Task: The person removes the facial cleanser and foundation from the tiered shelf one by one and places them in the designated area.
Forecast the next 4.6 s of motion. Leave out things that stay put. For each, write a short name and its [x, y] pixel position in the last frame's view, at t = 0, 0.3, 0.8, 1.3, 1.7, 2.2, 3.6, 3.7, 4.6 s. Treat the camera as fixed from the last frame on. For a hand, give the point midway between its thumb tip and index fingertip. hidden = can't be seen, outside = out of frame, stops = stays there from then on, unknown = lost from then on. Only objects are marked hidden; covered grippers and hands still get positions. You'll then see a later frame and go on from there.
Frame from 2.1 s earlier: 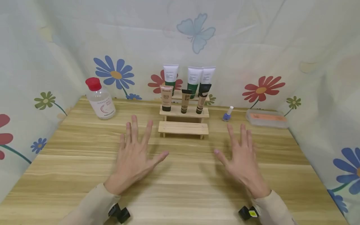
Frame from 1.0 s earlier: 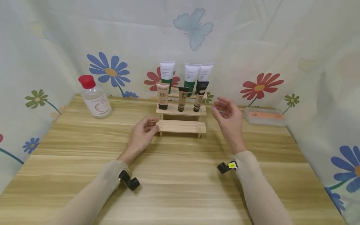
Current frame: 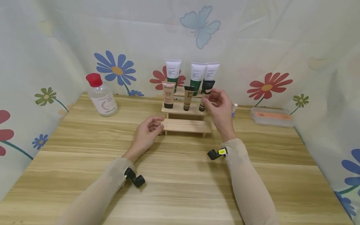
long beige foundation tube with black ends: [205, 96] [207, 95] [228, 89] [265, 92] [280, 104] [288, 121] [281, 142] stops
right hand: [202, 95] [204, 94] [224, 88] [258, 91] [274, 101] [281, 118] [274, 137] [274, 137] [282, 134]

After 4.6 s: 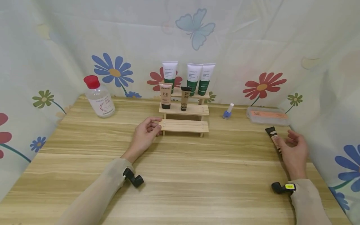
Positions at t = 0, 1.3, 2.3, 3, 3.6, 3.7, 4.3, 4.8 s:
small tan foundation tube with black cap: [184, 99] [184, 99] [184, 99] [185, 98] [202, 93] [208, 93] [241, 94] [265, 102]
right hand: [277, 132] [232, 98] [184, 97] [182, 97] [198, 92] [203, 91] [237, 92] [259, 100]

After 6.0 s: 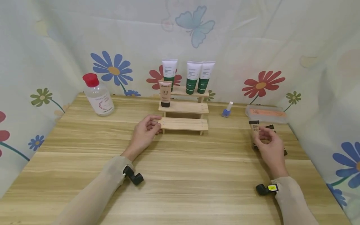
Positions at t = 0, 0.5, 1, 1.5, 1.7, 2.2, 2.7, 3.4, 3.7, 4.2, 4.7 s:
small tan foundation tube with black cap: [255, 133] [252, 136] [254, 138] stops
right hand: [250, 131] [247, 133] [250, 133] [251, 131] [252, 127] [234, 104] [202, 92] [171, 90] [165, 90] stops

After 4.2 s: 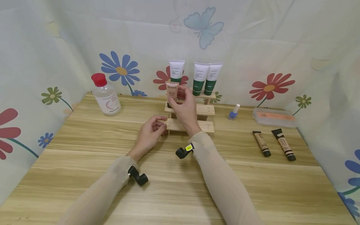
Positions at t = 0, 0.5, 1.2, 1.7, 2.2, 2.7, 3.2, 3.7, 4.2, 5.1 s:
peach BB cream tube with black cap: [172, 95] [173, 94] [198, 91] [227, 94] [250, 102] [249, 116] [244, 130] [242, 132] [239, 134] [238, 139]
right hand: [169, 93] [170, 93] [195, 90] [222, 92] [245, 100] [244, 113] [240, 126] [237, 129] [235, 130] [236, 133]

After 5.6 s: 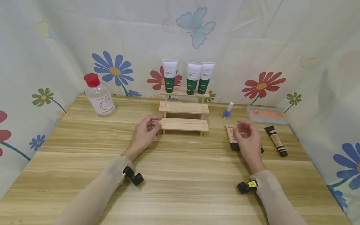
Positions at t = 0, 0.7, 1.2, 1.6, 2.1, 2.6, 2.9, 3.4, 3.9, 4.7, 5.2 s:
white and green facial cleanser tube: [205, 77] [205, 77] [205, 77] [205, 77] [206, 78] [215, 78] [221, 83] [230, 94] [246, 98] [280, 114] [288, 138]
right hand: [232, 124] [223, 94] [209, 81] [204, 79] [201, 80] [210, 79] [216, 84] [225, 95] [240, 98] [273, 112] [281, 135]

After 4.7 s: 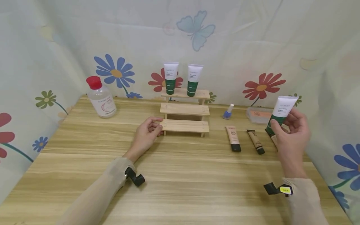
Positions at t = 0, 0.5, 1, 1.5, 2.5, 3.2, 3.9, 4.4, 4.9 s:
white and green facial cleanser tube: [280, 115] [288, 138] [295, 159] [297, 169] [292, 173] [292, 173] stops
right hand: [273, 113] [281, 136] [287, 156] [290, 167] [287, 170] [290, 167] [287, 136] [258, 109] [229, 92]

